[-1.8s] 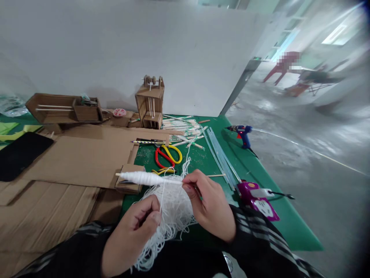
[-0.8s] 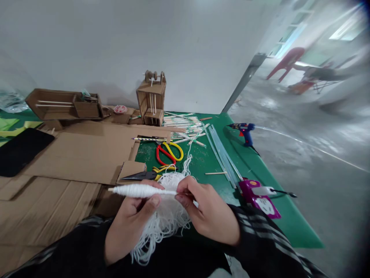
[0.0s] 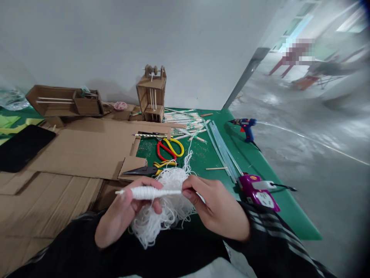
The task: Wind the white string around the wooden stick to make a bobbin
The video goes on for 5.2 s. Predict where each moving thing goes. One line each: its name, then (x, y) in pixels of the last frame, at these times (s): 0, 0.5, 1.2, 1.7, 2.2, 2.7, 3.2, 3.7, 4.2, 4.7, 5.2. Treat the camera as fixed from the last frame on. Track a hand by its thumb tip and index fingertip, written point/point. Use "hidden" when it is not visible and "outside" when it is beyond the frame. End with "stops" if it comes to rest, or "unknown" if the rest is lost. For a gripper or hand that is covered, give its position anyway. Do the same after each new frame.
wooden stick wound with white string: (153, 192) (157, 196) (148, 181) (148, 187) (146, 190) (146, 188) (147, 189) (147, 187) (147, 187) (146, 191) (144, 190)
tangled bundle of white string: (164, 207) (164, 207) (165, 197) (171, 194) (175, 189) (172, 193) (171, 195) (170, 198) stops
left hand: (132, 183)/(159, 188) (158, 201)/(162, 196) (149, 190)/(150, 185) (153, 207)/(148, 197) (150, 201)/(145, 201) (146, 208)/(145, 200) (154, 204)/(149, 202) (155, 206)/(150, 205) (156, 205)/(150, 205) (160, 209)/(150, 208) (158, 207)/(149, 205)
right hand: (186, 191)/(185, 197) (183, 184)/(185, 192) (164, 198)/(169, 210) (164, 201)/(167, 211) (162, 217)/(152, 208) (163, 204)/(158, 206) (163, 200)/(160, 205) (167, 222)/(165, 215) (164, 210)/(163, 214) (167, 204)/(164, 209) (171, 201)/(172, 212)

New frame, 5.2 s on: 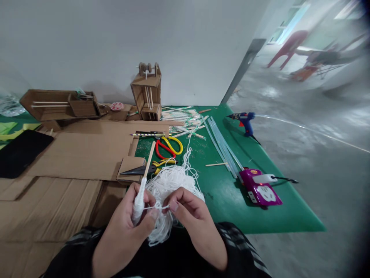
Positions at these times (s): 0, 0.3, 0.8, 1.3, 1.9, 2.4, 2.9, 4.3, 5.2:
wooden stick wound with white string: (142, 190) (142, 190) (142, 188) (145, 185) (147, 186) (148, 192) (148, 193) (155, 197) (150, 193)
tangled bundle of white string: (168, 197) (166, 197) (167, 197) (172, 187) stops
left hand: (157, 206)/(148, 204) (155, 206)/(147, 205) (151, 206)/(146, 205) (153, 204)/(149, 204) (156, 203)/(153, 204) (161, 211)/(154, 206) (160, 207)/(152, 209) (160, 205)/(157, 204) (154, 201)/(154, 201)
right hand: (170, 200)/(171, 210) (179, 200)/(180, 209) (199, 190)/(201, 204) (162, 216)/(161, 213) (171, 210)/(168, 213) (172, 217)/(172, 210) (169, 217)/(170, 218) (169, 214)/(168, 218) (164, 214)/(168, 217)

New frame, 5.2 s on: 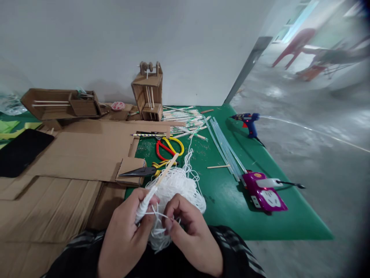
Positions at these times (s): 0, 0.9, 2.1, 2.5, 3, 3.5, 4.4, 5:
wooden stick wound with white string: (149, 196) (151, 198) (148, 188) (150, 191) (151, 193) (134, 196) (163, 221) (189, 200)
tangled bundle of white string: (173, 193) (175, 192) (172, 195) (171, 196) (171, 196) (170, 196) (171, 192) (167, 205)
left hand: (152, 205)/(153, 205) (158, 205)/(159, 207) (155, 195)/(155, 205) (152, 197)/(157, 198) (149, 212)/(153, 209) (145, 204)/(146, 200) (161, 217)/(162, 202) (123, 210)/(122, 249)
right hand: (163, 219)/(167, 223) (163, 208)/(163, 213) (167, 215)/(153, 211) (160, 214)/(148, 218) (151, 220)/(150, 212) (148, 237)/(151, 206) (157, 234)/(150, 202) (211, 192)/(187, 190)

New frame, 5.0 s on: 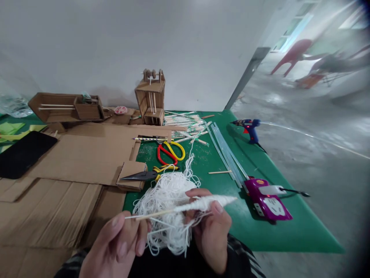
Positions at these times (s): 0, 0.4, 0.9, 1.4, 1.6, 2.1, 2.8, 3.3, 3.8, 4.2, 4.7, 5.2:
wooden stick wound with white string: (191, 206) (198, 193) (198, 195) (200, 190) (197, 189) (194, 187) (192, 188) (189, 189) (189, 189) (189, 189) (194, 188) (189, 191)
tangled bundle of white string: (168, 210) (171, 211) (177, 207) (174, 210) (173, 210) (171, 205) (171, 209) (170, 214) stops
left hand: (124, 214)/(122, 255) (147, 227)/(142, 236) (187, 213)/(187, 221) (164, 218)/(159, 248) (169, 210)/(166, 222) (173, 223)/(176, 225) (166, 213)/(163, 219) (169, 210)/(166, 211) (169, 209)/(166, 210) (167, 207)/(168, 207) (166, 209)/(166, 213) (166, 208)/(166, 212)
right hand: (213, 198)/(188, 196) (220, 190)/(197, 189) (221, 193)/(193, 189) (221, 189)/(197, 187) (220, 188)/(195, 187) (214, 183)/(193, 184) (212, 184)/(191, 185) (209, 185)/(189, 185) (208, 185)/(189, 186) (208, 185)/(188, 186) (216, 186)/(194, 184) (211, 188)/(187, 188)

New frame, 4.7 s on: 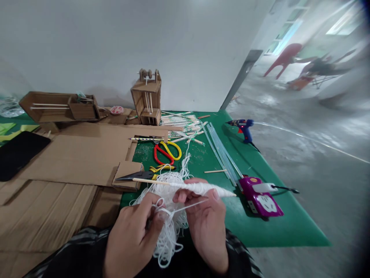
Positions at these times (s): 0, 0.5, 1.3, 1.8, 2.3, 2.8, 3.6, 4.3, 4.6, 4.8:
wooden stick wound with white string: (188, 187) (185, 190) (177, 192) (173, 194) (169, 198) (171, 199) (182, 190) (188, 190) (195, 191) (185, 200)
left hand: (162, 209)/(161, 212) (162, 207)/(162, 212) (165, 200)/(162, 214) (164, 198)/(165, 212) (163, 201)/(160, 217) (170, 215)/(171, 221) (155, 203)/(155, 210) (154, 197)/(153, 205) (151, 199)/(150, 204) (154, 197)/(152, 205)
right hand: (210, 184)/(189, 183) (205, 186)/(182, 187) (196, 187)/(175, 190) (192, 186)/(172, 194) (189, 184)/(174, 210) (193, 184)/(187, 227) (202, 182)/(184, 183) (207, 181)/(189, 184) (213, 180)/(197, 186) (202, 181)/(188, 192)

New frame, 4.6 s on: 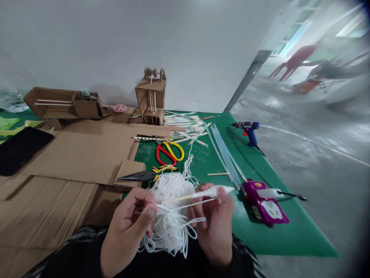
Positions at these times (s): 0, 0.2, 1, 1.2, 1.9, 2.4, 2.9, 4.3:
wooden stick wound with white string: (199, 195) (189, 203) (189, 230) (197, 227) (191, 212) (183, 194) (173, 171) (147, 163)
tangled bundle of white string: (170, 215) (169, 215) (161, 216) (161, 217) (167, 203) (171, 231) (164, 227) (150, 219)
left hand: (154, 201)/(152, 206) (157, 199)/(155, 206) (144, 184)/(145, 184) (138, 191)/(139, 185) (173, 232)/(179, 236) (191, 193)/(197, 200) (176, 174)/(179, 182) (143, 168)/(149, 163)
right hand: (217, 184)/(201, 189) (206, 184)/(192, 195) (186, 204)/(180, 242) (193, 194)/(188, 227) (202, 180)/(187, 202) (196, 171)/(171, 172) (171, 184)/(166, 185) (174, 208)/(176, 228)

